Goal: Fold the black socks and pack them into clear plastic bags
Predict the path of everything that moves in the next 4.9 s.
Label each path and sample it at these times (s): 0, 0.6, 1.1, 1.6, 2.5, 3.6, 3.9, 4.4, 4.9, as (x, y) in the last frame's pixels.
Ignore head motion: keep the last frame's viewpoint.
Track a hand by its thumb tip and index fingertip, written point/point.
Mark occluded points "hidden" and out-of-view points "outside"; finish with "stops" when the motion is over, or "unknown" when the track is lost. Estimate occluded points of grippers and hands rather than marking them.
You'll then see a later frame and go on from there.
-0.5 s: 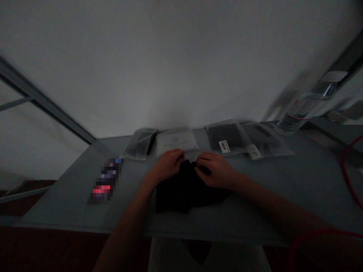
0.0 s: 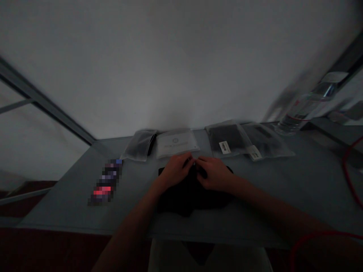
black fabric garment: (192, 193) (182, 183) (181, 182) (186, 184) (184, 178) (184, 177) (184, 179) (183, 177) (181, 189)
left hand: (195, 160)/(193, 166) (151, 142)/(155, 150) (160, 175)/(158, 165) (174, 178)/(172, 166) (147, 160)/(151, 154) (147, 153)/(149, 142) (149, 150)/(136, 145) (172, 179)/(166, 169) (134, 221)/(151, 206)
right hand: (199, 175)/(197, 171) (195, 177)/(200, 170) (198, 169)/(194, 156) (199, 161)/(198, 162) (196, 167)/(200, 162) (198, 171)/(198, 165) (198, 171)/(199, 165) (194, 198)/(195, 182) (204, 209)/(197, 202)

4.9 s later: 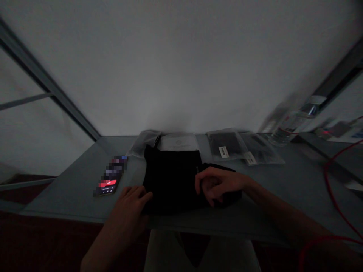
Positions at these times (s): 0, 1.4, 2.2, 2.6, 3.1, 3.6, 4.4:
black fabric garment: (184, 184) (181, 184) (181, 185) (180, 187) (178, 187) (178, 186) (177, 189)
left hand: (140, 211)/(155, 199) (185, 220)/(199, 212) (139, 230)/(149, 208) (138, 230)/(149, 210) (136, 234)/(146, 213) (136, 232)/(146, 211) (123, 233)/(134, 215)
right hand: (206, 199)/(199, 195) (212, 155)/(217, 152) (199, 179)/(196, 174) (193, 197)/(192, 191) (192, 197)/(190, 189) (190, 202)/(190, 188) (191, 218)/(191, 204)

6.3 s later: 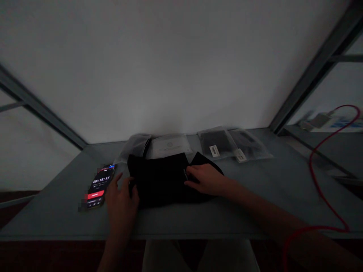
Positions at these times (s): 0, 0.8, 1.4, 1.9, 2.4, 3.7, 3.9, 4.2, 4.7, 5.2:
black fabric garment: (171, 181) (178, 186) (181, 189) (179, 192) (180, 193) (176, 190) (175, 189) (175, 188) (173, 190) (172, 190)
left hand: (134, 184)/(134, 179) (143, 171)/(147, 167) (146, 175)/(145, 174) (148, 178)/(148, 174) (166, 173)/(163, 175) (162, 172)/(161, 175) (161, 172)/(158, 175) (142, 167)/(141, 170) (142, 170)/(143, 171) (135, 179)/(133, 179)
right hand: (186, 183)/(189, 178) (188, 177)/(189, 173) (195, 175)/(186, 171) (193, 196)/(188, 193) (191, 184)/(190, 185) (192, 178)/(199, 186) (191, 174)/(193, 177) (191, 179)/(183, 170) (183, 188)/(181, 176) (182, 204)/(171, 180)

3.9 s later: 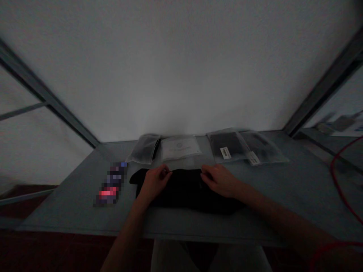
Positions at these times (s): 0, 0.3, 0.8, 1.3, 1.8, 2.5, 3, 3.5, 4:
black fabric garment: (186, 190) (186, 190) (183, 192) (183, 191) (184, 191) (195, 190) (203, 199) (198, 199) (192, 195)
left hand: (171, 173)/(169, 175) (153, 168)/(152, 170) (152, 170)/(153, 171) (146, 179)/(144, 179) (148, 178)/(139, 187) (180, 189)/(186, 183) (188, 199)/(198, 192) (172, 195)/(156, 189) (167, 193)/(164, 193)
right hand: (202, 176)/(204, 180) (202, 181)/(194, 171) (195, 190)/(192, 178) (194, 206)/(182, 182) (196, 215)/(181, 179) (196, 210)/(188, 189) (198, 171)/(193, 173) (193, 183)/(185, 176) (194, 185)/(186, 174)

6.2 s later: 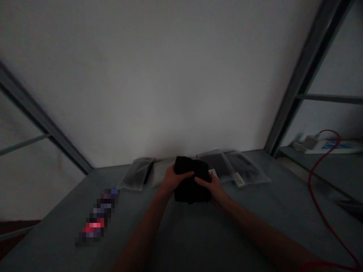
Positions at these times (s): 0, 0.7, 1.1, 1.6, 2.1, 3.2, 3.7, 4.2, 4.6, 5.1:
black fabric garment: (191, 181) (187, 192) (196, 185) (208, 170) (210, 170) (205, 171) (199, 181) (197, 184) (197, 191) (194, 200)
frosted plastic bag with logo: (164, 168) (172, 168) (172, 177) (178, 191) (178, 198) (174, 179) (170, 181) (168, 183) (166, 196) (166, 206)
left hand: (193, 174)/(187, 168) (162, 170)/(161, 166) (164, 186)/(170, 170) (179, 174)/(176, 175) (185, 179)/(181, 185) (185, 174)/(183, 181) (182, 173)/(183, 179) (182, 176)/(184, 181) (182, 182)/(182, 183) (177, 175)/(174, 177)
right hand: (194, 179)/(195, 172) (192, 192)/(191, 180) (201, 189)/(195, 180) (208, 175)/(210, 168) (210, 173)/(214, 167) (202, 174)/(209, 167) (197, 178)/(200, 175) (194, 183)/(196, 176) (194, 182)/(195, 179) (193, 195)/(192, 189)

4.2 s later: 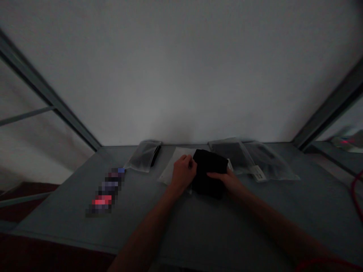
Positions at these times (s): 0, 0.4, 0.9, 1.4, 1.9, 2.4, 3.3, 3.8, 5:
black fabric garment: (209, 173) (208, 179) (204, 189) (206, 198) (204, 198) (200, 193) (206, 168) (213, 169) (214, 170)
frosted plastic bag with logo: (177, 168) (175, 182) (175, 192) (173, 199) (170, 194) (170, 168) (198, 148) (197, 151) (197, 164)
left hand: (192, 162)/(193, 167) (191, 169)/(191, 170) (186, 161)/(183, 162) (186, 166)/(189, 162) (188, 162)/(188, 169) (200, 162)/(196, 168) (189, 163)/(188, 166) (199, 174)/(197, 178) (207, 182)/(210, 185)
right hand: (207, 172)/(208, 164) (206, 170)/(206, 167) (204, 183)/(203, 177) (203, 186)/(201, 178) (204, 178)/(199, 179) (210, 185)/(200, 179) (215, 161)/(212, 156) (222, 156)/(216, 157) (211, 173)/(213, 164)

